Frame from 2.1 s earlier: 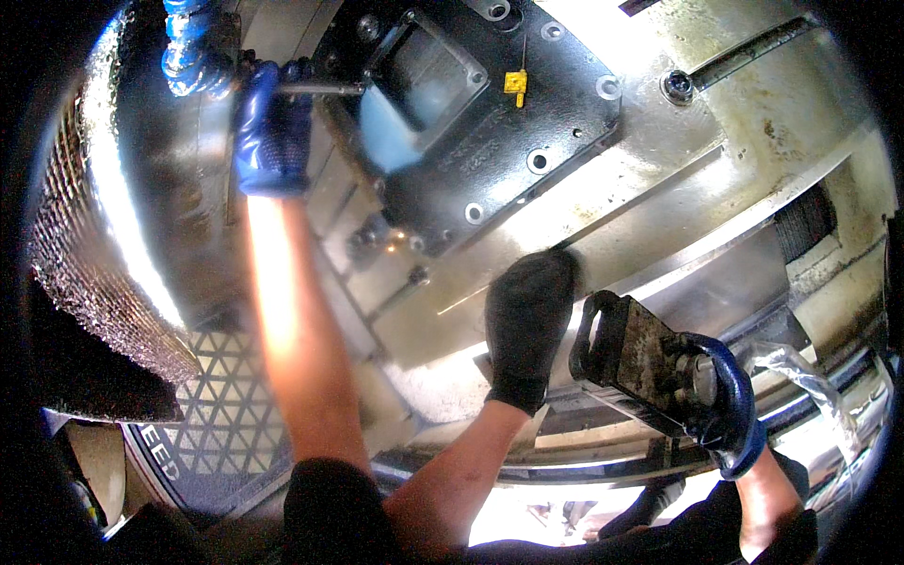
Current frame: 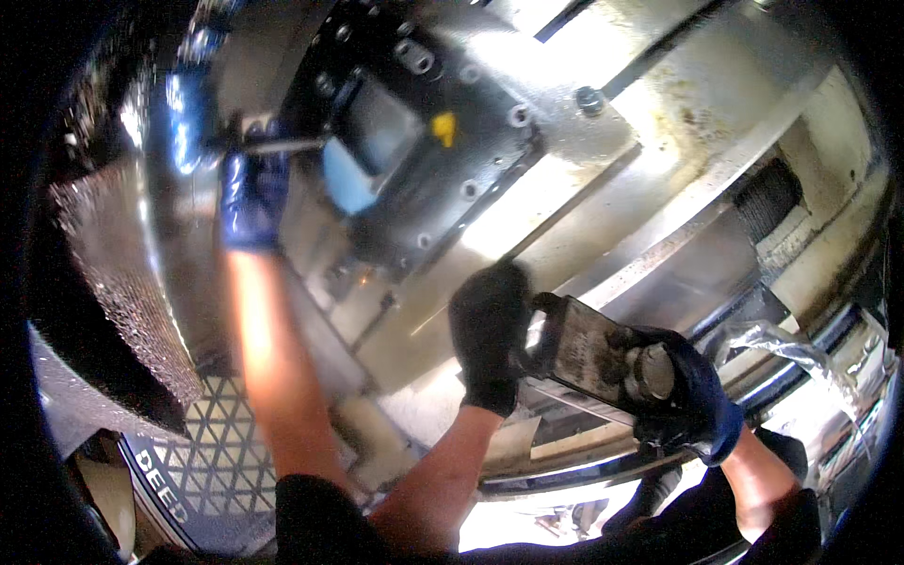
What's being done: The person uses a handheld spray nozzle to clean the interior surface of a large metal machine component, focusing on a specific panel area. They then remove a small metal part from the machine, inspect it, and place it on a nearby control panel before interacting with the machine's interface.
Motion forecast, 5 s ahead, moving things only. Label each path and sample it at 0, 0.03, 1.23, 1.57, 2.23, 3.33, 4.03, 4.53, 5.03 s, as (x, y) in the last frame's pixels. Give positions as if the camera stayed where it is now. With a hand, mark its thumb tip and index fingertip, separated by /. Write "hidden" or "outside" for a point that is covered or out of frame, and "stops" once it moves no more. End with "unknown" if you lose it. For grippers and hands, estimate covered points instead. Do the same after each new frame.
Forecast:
handheld CNC pendant with silver dial: (605, 359) (602, 358) (737, 217) (727, 200) (723, 202) hidden hidden hidden hidden
left hand: (229, 152)/(240, 125) (238, 156)/(247, 130) (480, 139)/(458, 89) (480, 139)/(469, 89) (400, 137)/(410, 116) (698, 445)/(699, 413) unknown
right hand: (629, 435)/(634, 336) (627, 437)/(635, 337) (760, 389)/(772, 287) (781, 419)/(791, 322) (810, 363)/(801, 284) unknown

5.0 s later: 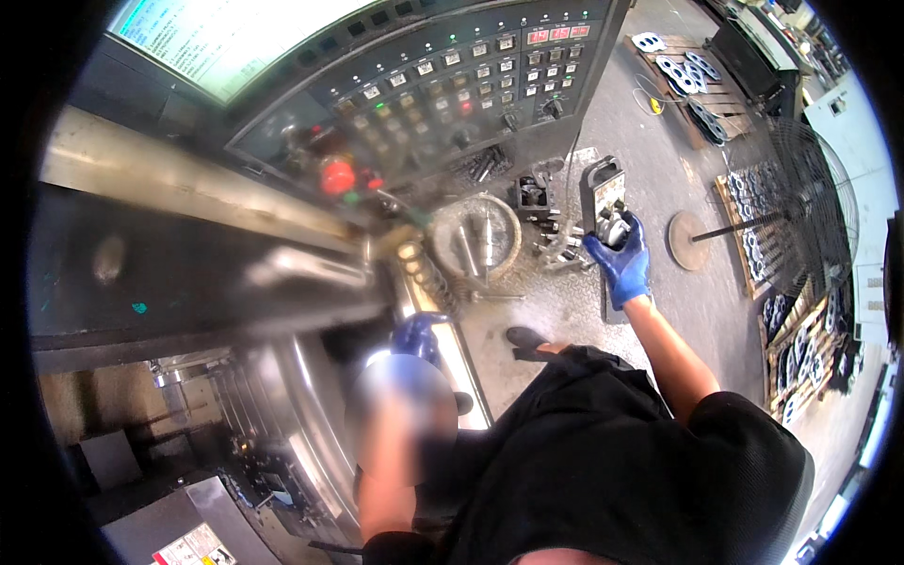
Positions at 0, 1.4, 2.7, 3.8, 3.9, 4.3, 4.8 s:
handheld CNC pendant with silver dial: (609, 205) (561, 151) stops
left hand: (427, 323)/(441, 320) (411, 335)/(421, 324) (408, 336)/(408, 331) stops
right hand: (589, 238)/(621, 211) (540, 173)/(577, 157) (620, 10)/(615, 15) outside outside/(567, 4) outside unknown

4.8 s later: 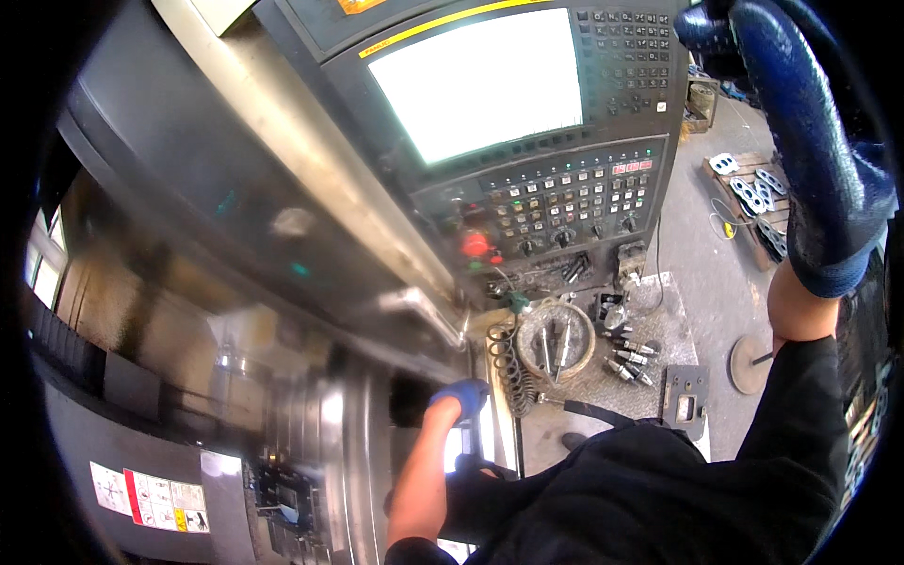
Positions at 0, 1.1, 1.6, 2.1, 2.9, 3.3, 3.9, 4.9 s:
left hand: (485, 396)/(484, 396) (478, 402)/(476, 402) (485, 402)/(484, 397) (500, 407)/(500, 404) (474, 412)/(474, 409) (474, 425)/(471, 408) (477, 412)/(476, 406) (476, 406)/(474, 404)
right hand: (733, 66)/outside (643, 150)/(649, 146) (647, 144)/(655, 138) (652, 155)/(659, 151) (660, 112)/(660, 125) (656, 90)/(659, 117) (635, 79)/(645, 106) (663, 96)/(667, 123)

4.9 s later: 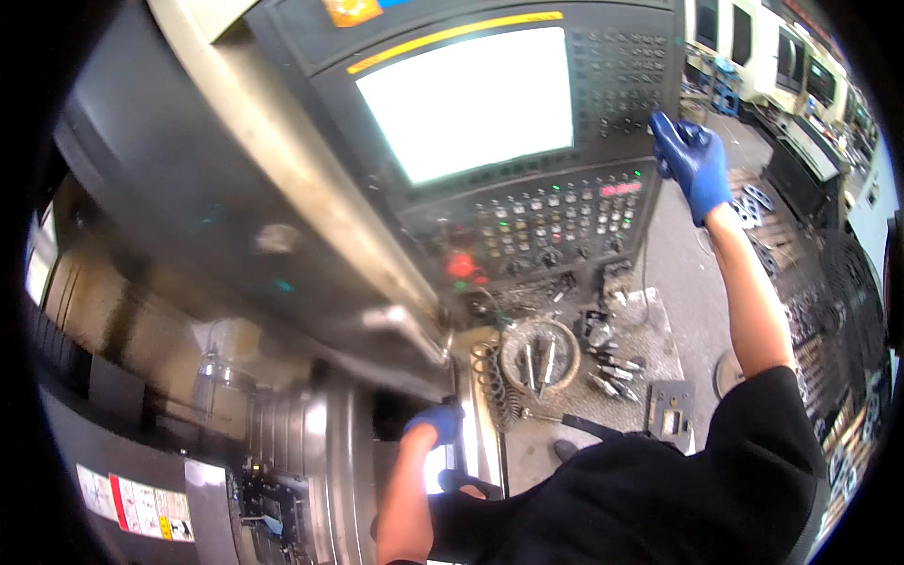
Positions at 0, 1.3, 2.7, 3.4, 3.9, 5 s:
right hand: (656, 117)/(659, 144) (668, 70)/(667, 99) (660, 81)/(660, 106) (652, 60)/(657, 82) (553, 217)/(557, 234) (652, 98)/(650, 123)

